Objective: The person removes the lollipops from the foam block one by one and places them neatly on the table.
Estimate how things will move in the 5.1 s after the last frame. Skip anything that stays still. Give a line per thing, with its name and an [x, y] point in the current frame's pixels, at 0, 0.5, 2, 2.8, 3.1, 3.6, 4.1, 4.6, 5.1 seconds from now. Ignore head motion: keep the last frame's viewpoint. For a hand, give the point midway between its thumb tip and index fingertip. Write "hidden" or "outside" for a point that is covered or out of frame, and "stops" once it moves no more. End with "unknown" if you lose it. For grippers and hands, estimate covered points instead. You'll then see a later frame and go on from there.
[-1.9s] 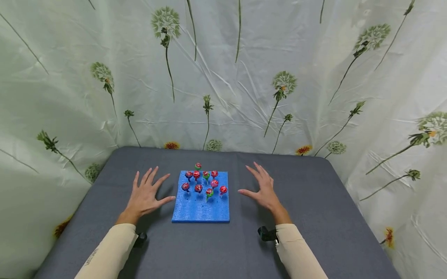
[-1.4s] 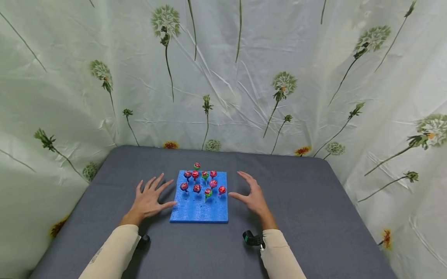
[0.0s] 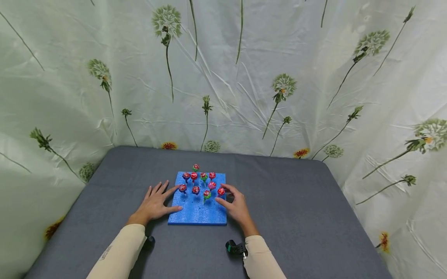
pink lollipop: [221, 192] [221, 192] [222, 188] [229, 183] [236, 183] [242, 185] stops
right hand: [216, 193] [216, 192] [219, 186] [227, 181] [232, 181] [239, 182] [238, 183] stops

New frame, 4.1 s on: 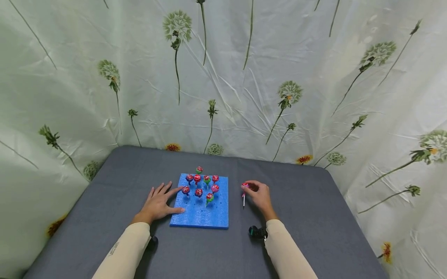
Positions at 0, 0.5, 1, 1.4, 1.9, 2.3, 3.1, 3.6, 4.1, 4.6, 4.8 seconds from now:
right hand: [241, 187] [240, 188] [240, 189] [241, 188] [243, 186] [239, 188] [216, 199] [209, 200] [206, 198] stops

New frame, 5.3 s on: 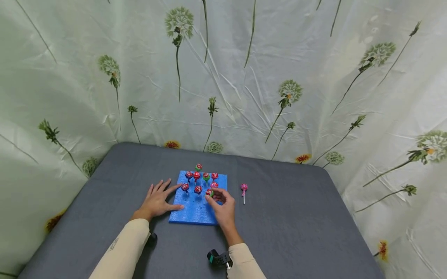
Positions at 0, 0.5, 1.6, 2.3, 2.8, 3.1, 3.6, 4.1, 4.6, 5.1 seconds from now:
green lollipop: [210, 193] [219, 191] [247, 188] [256, 188] [256, 188] [255, 188] stops
right hand: [207, 193] [217, 191] [245, 188] [253, 185] stops

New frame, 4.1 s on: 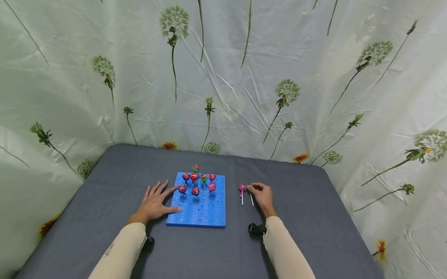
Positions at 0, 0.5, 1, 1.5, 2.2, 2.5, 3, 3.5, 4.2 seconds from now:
right hand: [248, 187] [251, 185] [249, 186] [235, 188] [216, 190] [212, 190] [208, 189] [209, 189] [216, 186]

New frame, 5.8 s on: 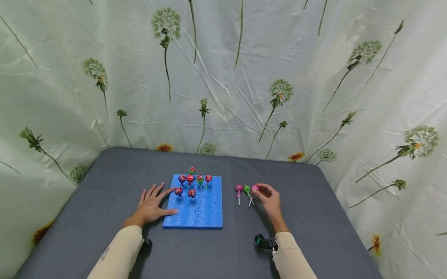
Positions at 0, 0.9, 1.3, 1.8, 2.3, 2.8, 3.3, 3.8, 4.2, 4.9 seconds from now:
right hand: [254, 189] [257, 187] [256, 187] [255, 188] [257, 186] [251, 188] [229, 193] [212, 196] [198, 198] [188, 194]

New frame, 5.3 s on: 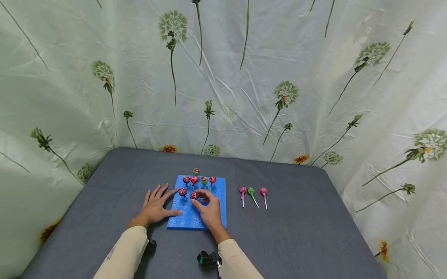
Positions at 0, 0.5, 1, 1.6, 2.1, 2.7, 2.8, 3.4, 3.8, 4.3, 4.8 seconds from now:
dark purple and red lollipop: [193, 196] [196, 194] [204, 194] [222, 194] [237, 195] [257, 195] [261, 195] [273, 193] stops
right hand: [190, 196] [193, 194] [201, 193] [220, 193] [235, 195] [254, 194] [258, 194] [271, 191] [275, 189] [273, 189] [272, 191]

